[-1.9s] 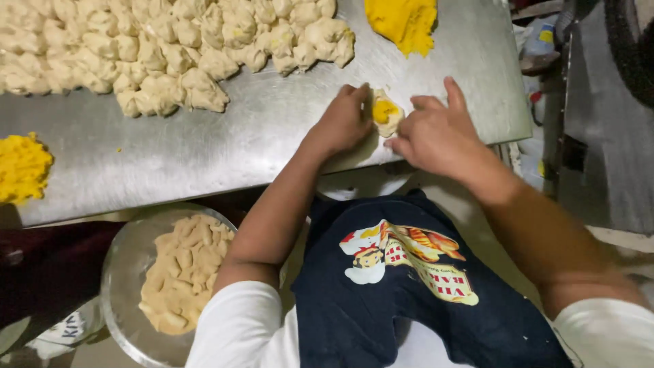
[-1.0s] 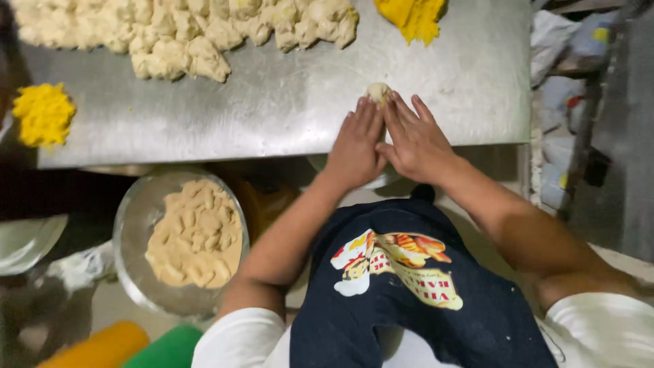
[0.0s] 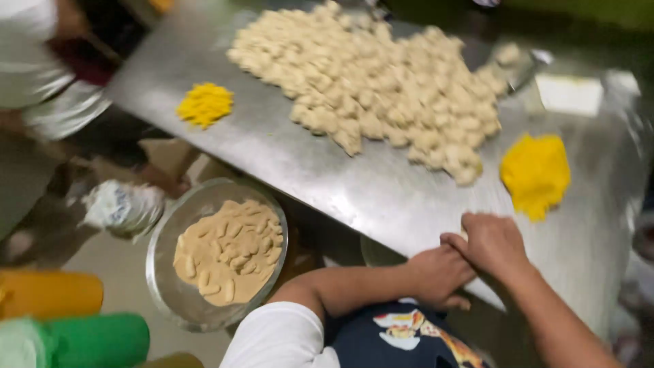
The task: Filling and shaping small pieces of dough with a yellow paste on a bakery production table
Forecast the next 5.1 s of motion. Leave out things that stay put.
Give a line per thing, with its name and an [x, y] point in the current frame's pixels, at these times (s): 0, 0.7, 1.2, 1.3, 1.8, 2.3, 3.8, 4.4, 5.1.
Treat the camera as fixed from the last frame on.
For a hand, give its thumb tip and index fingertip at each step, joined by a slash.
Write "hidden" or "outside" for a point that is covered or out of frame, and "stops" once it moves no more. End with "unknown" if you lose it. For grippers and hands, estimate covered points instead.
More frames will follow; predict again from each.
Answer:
small dough piece: [468, 244] [463, 251] [480, 249] [476, 264] [457, 292] hidden hidden hidden hidden
left hand: [469, 308]/[483, 263] [440, 266]/[453, 233] [470, 251]/[464, 239] [469, 275]/[457, 254] [437, 290]/[435, 277] [260, 222]/[240, 217] [468, 286]/[479, 263] [452, 230]/[470, 208] [454, 260]/[473, 247]
right hand: [446, 233]/[471, 228] [460, 267]/[481, 236] [489, 263]/[497, 250] [479, 270]/[500, 261] [467, 312]/[488, 300] [558, 213]/[590, 194] [537, 205]/[546, 198] [459, 255]/[488, 245] [472, 275]/[474, 250]

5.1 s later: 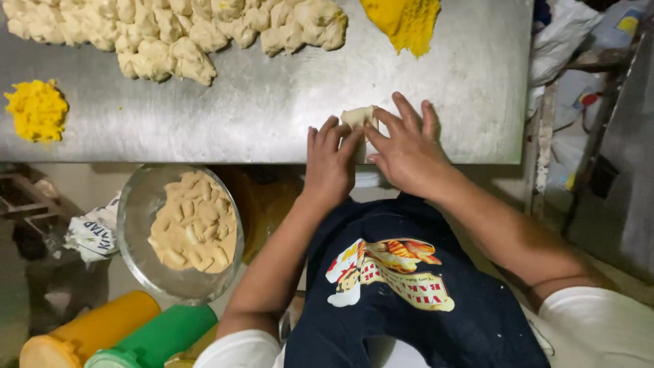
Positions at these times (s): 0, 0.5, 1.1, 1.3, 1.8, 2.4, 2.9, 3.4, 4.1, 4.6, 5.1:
small dough piece: [359, 119] [355, 114] [337, 121] [338, 115] [341, 98] [352, 126] [343, 159] hidden hidden hidden hidden
small dough piece: hidden hidden hidden hidden hidden hidden hidden hidden hidden [328, 201] [349, 113]
left hand: [351, 152]/[362, 129] [358, 157]/[360, 117] [355, 200]/[357, 163] [358, 195]/[359, 152] [356, 192]/[367, 154] [340, 130]/[342, 105] [336, 169]/[328, 160] [173, 199]/[157, 204] [256, 11]/[258, 1] [306, 195]/[327, 194] [378, 169]/[363, 130]
right hand: [371, 159]/[365, 131] [358, 154]/[355, 123] [343, 122]/[355, 75] [323, 128]/[343, 106] [309, 50]/outside [352, 129]/[375, 120] [348, 181]/[347, 146] [364, 150]/[363, 103] [388, 105]/[418, 69] [425, 12]/outside [404, 50]/[420, 38]

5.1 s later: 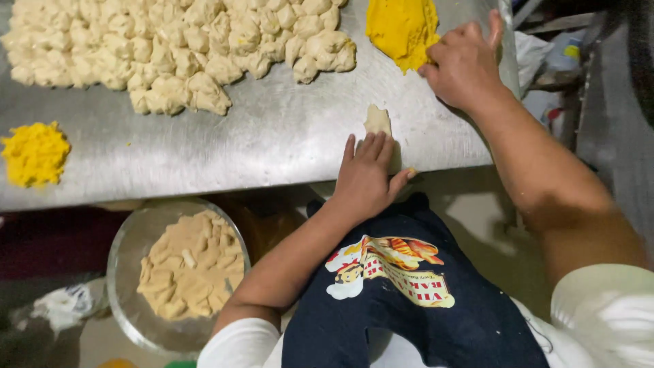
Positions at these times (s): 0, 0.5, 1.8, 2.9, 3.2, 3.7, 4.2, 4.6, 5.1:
small dough piece: [378, 123] [382, 122] [378, 123] [375, 113] [373, 153] [267, 208] hidden hidden hidden
pinch of yellow paste: hidden [392, 92] hidden [374, 108] hidden hidden hidden hidden hidden
left hand: [412, 173]/[391, 138] [364, 97]/[376, 80] [383, 150]/[374, 135] [389, 196]/[393, 152] [350, 173]/[347, 141] [267, 219]/[262, 205] [302, 87]/[302, 70] [329, 65]/[328, 71] [382, 173]/[374, 137]
right hand: [420, 66]/[432, 55] [380, 138]/[398, 96] [382, 131]/[385, 104] unknown

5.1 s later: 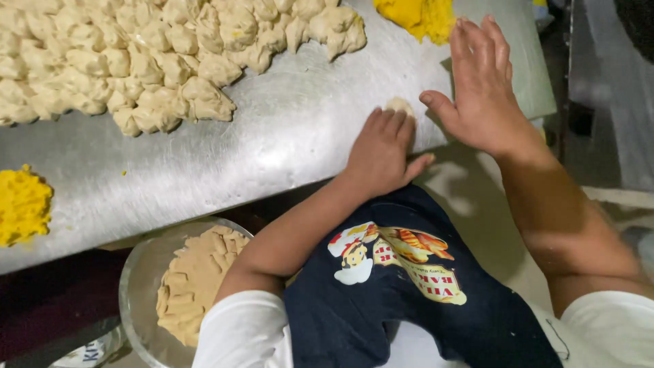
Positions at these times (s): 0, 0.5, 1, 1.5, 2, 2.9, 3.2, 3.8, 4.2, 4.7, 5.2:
small dough piece: [399, 108] [402, 109] [411, 108] [413, 109] [403, 104] [399, 103] [395, 99] [406, 130] [279, 198] hidden hidden
pinch of yellow paste: hidden [407, 92] hidden hidden hidden hidden [388, 88] hidden hidden hidden hidden
left hand: [425, 154]/[412, 117] [387, 79]/[392, 58] [403, 111]/[399, 101] [416, 153]/[404, 115] [410, 145]/[405, 114] [420, 176]/[429, 122] [418, 184]/[426, 138] [399, 139]/[389, 119] [282, 202]/[268, 202] [231, 226]/[193, 255] [245, 8]/outside
right hand: [424, 94]/[453, 28] [402, 139]/[424, 86] [425, 125]/[410, 99] [427, 140]/[444, 94] [418, 117]/[419, 82] [363, 87]/[381, 57] [357, 43]/[374, 1] [423, 125]/[452, 80] [419, 26]/outside [462, 4]/outside [490, 47]/[520, 5]

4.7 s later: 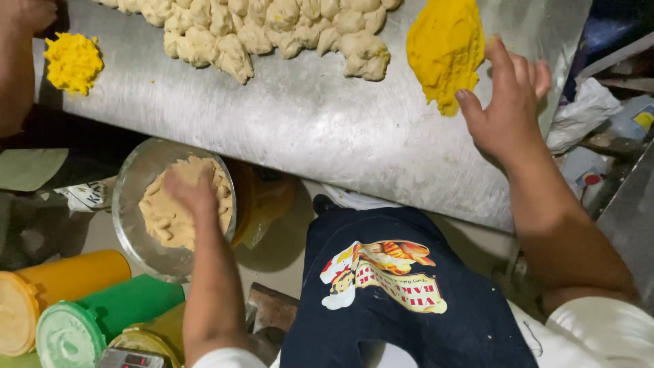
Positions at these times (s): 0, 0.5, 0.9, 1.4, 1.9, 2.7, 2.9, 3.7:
small dough piece: hidden hidden hidden [308, 114] [384, 140] [367, 148] [386, 138] [378, 141]
pinch of yellow paste: hidden hidden hidden hidden hidden [375, 132] [387, 127] hidden
left hand: [207, 168]/[167, 173] [290, 5]/outside [290, 32]/[297, 14] [312, 115]/[314, 102] [396, 201]/[390, 153] [354, 139]/[367, 119] [371, 140]/[380, 109] [367, 186]/[374, 150]
right hand: [461, 95]/[492, 41] [467, 145]/[503, 124] [459, 137]/[495, 121] [453, 139]/[477, 115] [435, 102]/[448, 82] [353, 173]/[376, 139] [359, 187]/[382, 185] [357, 195]/[375, 155]

